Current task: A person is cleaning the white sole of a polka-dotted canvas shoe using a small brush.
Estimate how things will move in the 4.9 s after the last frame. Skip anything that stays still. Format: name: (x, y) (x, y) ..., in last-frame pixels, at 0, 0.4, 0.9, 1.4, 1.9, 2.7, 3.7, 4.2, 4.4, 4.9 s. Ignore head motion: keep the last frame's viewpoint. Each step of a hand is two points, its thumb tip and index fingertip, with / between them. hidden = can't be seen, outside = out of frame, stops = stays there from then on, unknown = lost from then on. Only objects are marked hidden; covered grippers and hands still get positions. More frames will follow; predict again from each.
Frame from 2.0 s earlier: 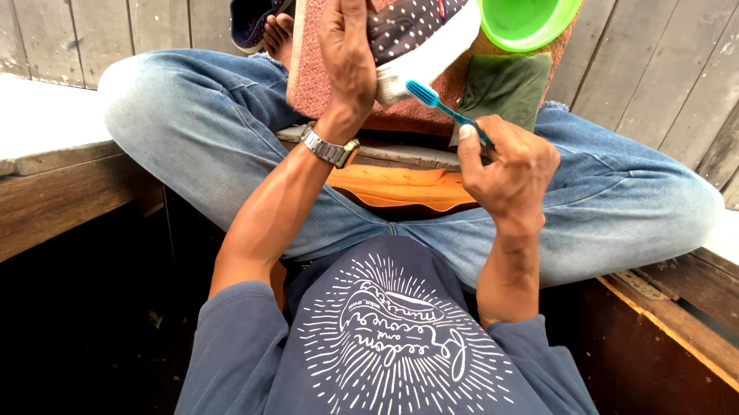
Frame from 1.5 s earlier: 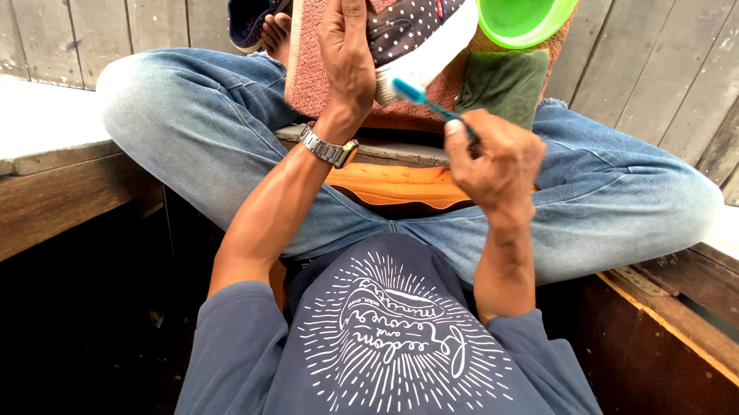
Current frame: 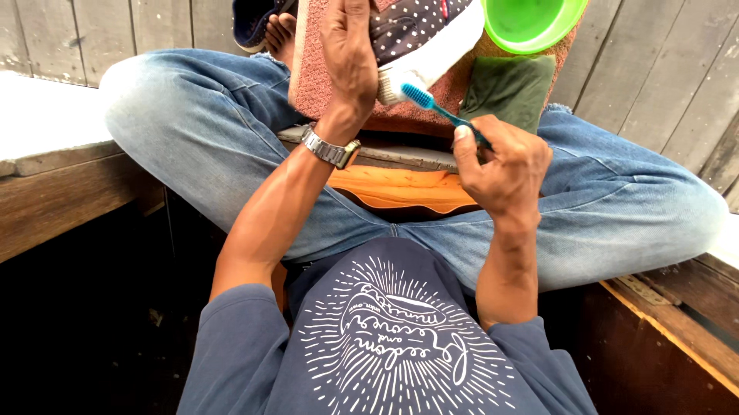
blue toothbrush: (446, 114) (434, 105) (453, 102) (455, 107) (453, 109) (452, 109) (449, 96) (441, 104) (463, 92) (448, 93)
left hand: outside/(371, 14) outside/(367, 10) outside/(376, 13) outside/(378, 9) outside/(387, 8) outside/(393, 20) outside/(376, 6) outside/(375, 1) stops
right hand: (465, 128)/(470, 139) (452, 120)/(456, 133) (467, 116)/(472, 130) (470, 121)/(475, 133) (471, 123)/(475, 134) (471, 122)/(477, 136) (455, 119)/(452, 130) (446, 123)/(443, 130) (465, 116)/(456, 126) (454, 114)/(445, 127)

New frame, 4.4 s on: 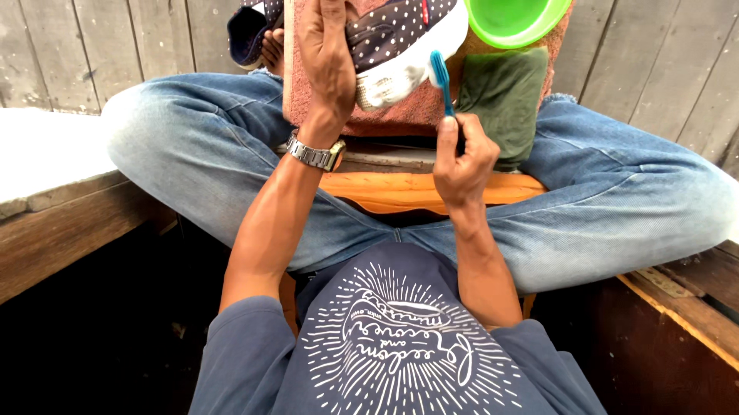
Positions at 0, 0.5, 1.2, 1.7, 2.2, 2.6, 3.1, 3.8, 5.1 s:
polka-dotted canvas shoe with white sole: (402, 41) (400, 42) (399, 39) (396, 42) (394, 43) (393, 41) (387, 40) stops
blue toothbrush: (447, 96) (432, 99) (452, 79) (449, 76) (435, 91) (428, 92) (468, 64) (442, 78) (445, 75)
left hand: outside/(351, 14) outside/(348, 16) outside/(349, 16) outside/(341, 21) outside/(346, 13) outside/(343, 13) outside/(339, 7) outside/(334, 4) outside/(332, 9)
right hand: (450, 120)/(445, 130) (440, 119)/(434, 132) (456, 102)/(449, 122) (451, 100)/(447, 116) (440, 113)/(434, 124) (437, 113)/(431, 121) (467, 88)/(458, 106) (445, 99)/(439, 109) (449, 96)/(443, 105)

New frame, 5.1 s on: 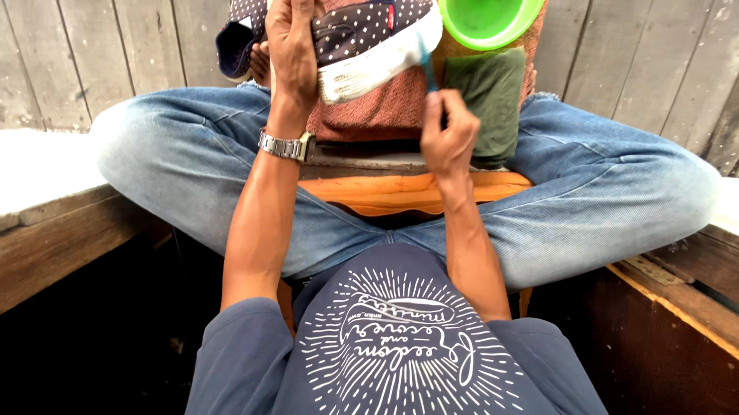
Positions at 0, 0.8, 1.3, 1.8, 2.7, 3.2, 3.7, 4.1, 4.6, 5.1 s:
blue toothbrush: (430, 76) (446, 66) (441, 68) (418, 82) (411, 89) (440, 68) (412, 88) (415, 81) (432, 72) (444, 68)
right hand: (435, 96)/(430, 105) (443, 90)/(430, 95) (440, 90)/(433, 95) (421, 106)/(415, 108) (416, 112)/(413, 115) (441, 96)/(432, 101) (419, 108)/(416, 112) (421, 106)/(415, 108) (436, 97)/(431, 103) (443, 89)/(435, 95)

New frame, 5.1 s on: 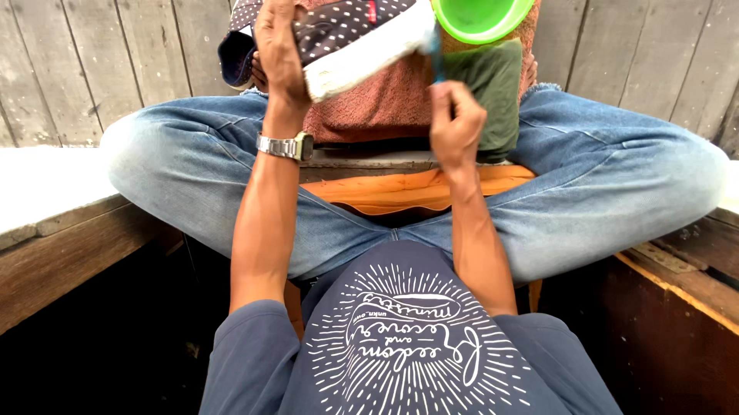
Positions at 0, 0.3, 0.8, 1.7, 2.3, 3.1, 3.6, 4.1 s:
polka-dotted canvas shoe with white sole: (356, 40) (344, 36) (345, 63) (322, 64) (325, 56) (319, 59) (320, 51) (323, 51)
blue toothbrush: (438, 66) (454, 58) (448, 60) (414, 79) (411, 79) (403, 76) (412, 80) (411, 77)
left hand: outside/(297, 18) outside/(300, 4) outside/(293, 3) (262, 3)/(262, 28) outside/(257, 26) outside/(269, 1) outside/(253, 11) outside
right hand: (438, 87)/(431, 93) (454, 85)/(437, 92) (448, 85)/(435, 93) (417, 99)/(410, 111) (414, 99)/(409, 113) (408, 96)/(403, 109) (414, 98)/(404, 116) (412, 99)/(411, 112)

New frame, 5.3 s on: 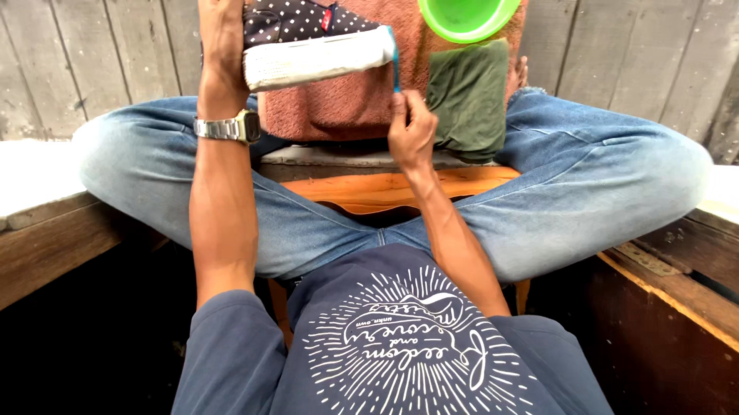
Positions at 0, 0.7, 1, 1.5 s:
blue toothbrush: (396, 71) (407, 70) (406, 64) (407, 96)
left hand: (233, 22)/(239, 27) outside outside outside/(236, 12)
right hand: (404, 91)/(395, 106) (411, 93)/(404, 102) (414, 95)/(401, 91) (418, 117)/(407, 129)

